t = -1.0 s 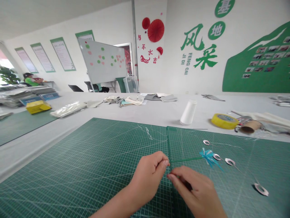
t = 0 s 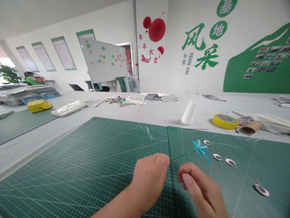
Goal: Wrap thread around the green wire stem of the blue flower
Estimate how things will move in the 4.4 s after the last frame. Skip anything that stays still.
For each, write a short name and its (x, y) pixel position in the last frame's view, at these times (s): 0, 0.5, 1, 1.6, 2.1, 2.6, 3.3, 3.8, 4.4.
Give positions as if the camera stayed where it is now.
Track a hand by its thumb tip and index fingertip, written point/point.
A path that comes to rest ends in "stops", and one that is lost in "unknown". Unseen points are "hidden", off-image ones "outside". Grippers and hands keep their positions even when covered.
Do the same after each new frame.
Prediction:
blue flower with green wire stem: (194, 151) (194, 154) (202, 157) (216, 163) (229, 185) (215, 163) (201, 160) (203, 162) (203, 149)
left hand: (165, 163)/(168, 170) (167, 168)/(169, 176) (168, 164)/(168, 174) (172, 163)/(172, 175) (174, 174)/(172, 183) (170, 163)/(171, 173) (169, 169)/(169, 181) (170, 166)/(171, 176) (167, 157)/(168, 168)
right hand: (183, 173)/(178, 183) (174, 165)/(173, 176) (173, 172)/(170, 179) (173, 168)/(171, 177) (175, 168)/(176, 181) (172, 167)/(171, 174) (179, 170)/(174, 167) (179, 173)/(175, 175) (184, 165)/(177, 163)

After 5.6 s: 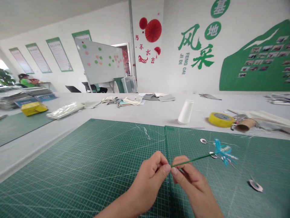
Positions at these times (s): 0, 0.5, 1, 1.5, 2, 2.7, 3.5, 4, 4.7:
blue flower with green wire stem: (210, 155) (201, 144) (193, 135) (194, 134) (194, 135) (173, 134) (167, 133) stops
left hand: (170, 164)/(166, 173) (176, 170)/(171, 174) (178, 175)/(171, 176) (177, 176)/(172, 179) (178, 173)/(174, 167) (173, 167)/(168, 166) (171, 165)/(167, 165) (172, 168)/(166, 165) (173, 170)/(169, 168)
right hand: (172, 167)/(172, 178) (175, 168)/(177, 180) (174, 167)/(177, 178) (176, 169)/(182, 181) (175, 168)/(179, 180) (169, 170)/(172, 181) (170, 170)/(170, 175) (172, 168)/(172, 178) (171, 169)/(171, 179)

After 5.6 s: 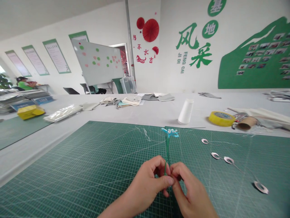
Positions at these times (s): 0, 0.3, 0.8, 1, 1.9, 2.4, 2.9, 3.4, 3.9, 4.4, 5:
blue flower with green wire stem: (168, 140) (178, 143) (185, 146) (187, 148) (186, 150) (184, 149) (185, 152) (182, 143) (177, 139) (178, 138) (183, 137)
left hand: (173, 183)/(168, 178) (171, 178)/(167, 177) (170, 175)/(166, 174) (171, 177)/(167, 176) (170, 179)/(167, 177) (169, 177)/(168, 178) (169, 178)/(169, 179) (164, 165)/(167, 166) (165, 163)/(166, 163) (167, 165)/(169, 164) (167, 165)/(172, 164)
right hand: (171, 176)/(171, 184) (172, 172)/(173, 182) (178, 171)/(174, 160) (174, 174)/(167, 159) (166, 177)/(166, 192) (168, 177)/(169, 190) (169, 177)/(170, 187) (178, 173)/(173, 168) (162, 176)/(161, 180) (171, 172)/(172, 184) (173, 172)/(176, 184)

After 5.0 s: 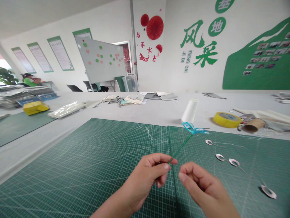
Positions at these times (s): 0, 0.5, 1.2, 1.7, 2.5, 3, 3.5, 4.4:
blue flower with green wire stem: (189, 137) (194, 138) (204, 149) (212, 156) (213, 155) (214, 156) (217, 161) (248, 199)
left hand: (172, 165)/(177, 164) (168, 161)/(171, 162) (167, 165)/(175, 168) (168, 169)/(172, 170) (169, 166)/(169, 169) (171, 166)/(169, 169) (172, 168)/(170, 172) (178, 187)/(177, 188)
right hand: (178, 172)/(181, 185) (181, 172)/(178, 177) (171, 167)/(171, 171) (174, 169)/(171, 174) (174, 169)/(172, 175) (173, 168)/(172, 174) (174, 169)/(173, 173) (177, 174)/(175, 180)

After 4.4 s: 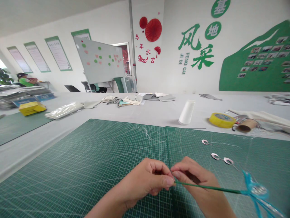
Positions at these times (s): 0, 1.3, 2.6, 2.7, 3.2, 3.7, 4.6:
blue flower with green wire stem: (237, 192) (197, 213) (201, 164) (201, 161) (201, 157) (221, 174) (208, 212)
left hand: (174, 183)/(173, 185) (175, 199)/(180, 201) (163, 161)/(163, 168) (163, 160)/(162, 167) (163, 158)/(159, 165) (168, 167)/(164, 173) (176, 191)/(181, 198)
right hand: (173, 171)/(171, 177) (177, 186)/(170, 183) (174, 187)/(172, 197) (174, 186)/(172, 196) (172, 182)/(174, 196) (171, 169)/(175, 180) (173, 169)/(174, 177)

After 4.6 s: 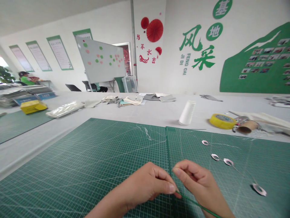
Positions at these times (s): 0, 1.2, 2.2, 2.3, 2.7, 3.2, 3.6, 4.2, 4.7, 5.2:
blue flower with green wire stem: (208, 211) hidden (202, 157) (201, 157) (197, 153) (215, 166) (239, 210) (205, 162) (213, 180) (192, 165)
left hand: (176, 190)/(181, 198) (165, 166)/(171, 175) (165, 160)/(161, 167) (164, 159)/(161, 166) (163, 158)/(160, 164) (169, 168)/(164, 171) (177, 186)/(173, 188) (165, 159)/(164, 164) (168, 168)/(168, 179) (165, 163)/(167, 171)
right hand: (173, 168)/(174, 177) (176, 168)/(171, 168) (171, 177)/(167, 185) (172, 177)/(168, 183) (175, 179)/(169, 182) (174, 170)/(172, 177) (174, 171)/(174, 181) (174, 172)/(172, 176) (181, 170)/(167, 156) (180, 179)/(174, 181)

